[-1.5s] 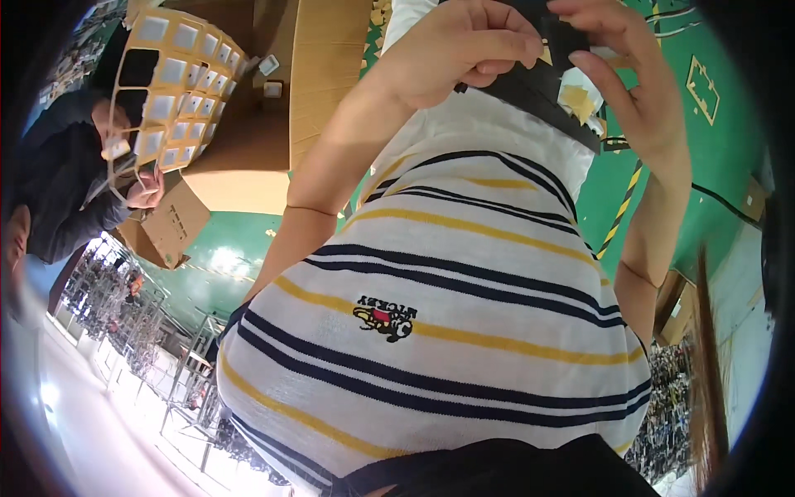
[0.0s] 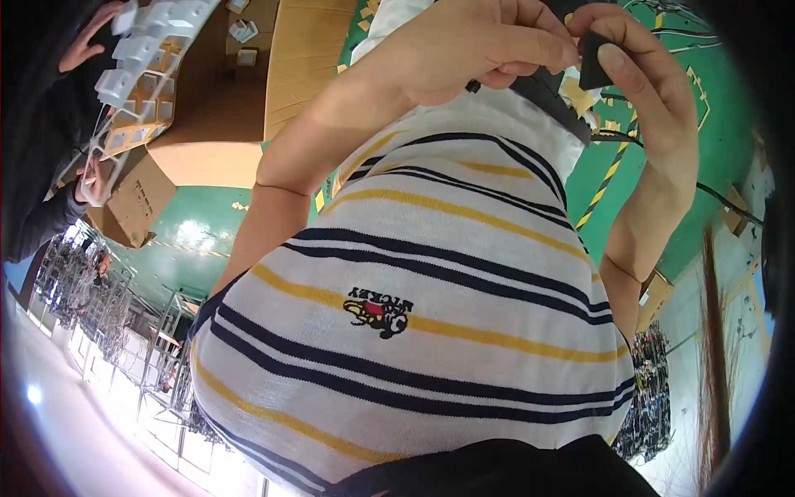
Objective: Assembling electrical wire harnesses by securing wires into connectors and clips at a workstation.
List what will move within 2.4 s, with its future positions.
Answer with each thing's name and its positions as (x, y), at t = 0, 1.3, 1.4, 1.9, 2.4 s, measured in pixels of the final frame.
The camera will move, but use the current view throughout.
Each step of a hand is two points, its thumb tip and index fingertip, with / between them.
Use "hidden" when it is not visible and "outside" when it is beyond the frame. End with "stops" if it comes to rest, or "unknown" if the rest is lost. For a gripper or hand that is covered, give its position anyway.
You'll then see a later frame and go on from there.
black foam tape strip: (594, 61) outside outside (599, 7) (586, 3)
thin wire harness: hidden (631, 17) (623, 8) (636, 43) (617, 28)
left hand: (569, 45)/(562, 55) outside outside (564, 13)/outside outside
right hand: (598, 46)/(595, 54) (591, 26)/outside (584, 15)/outside (607, 40)/(624, 7) (597, 26)/(602, 4)

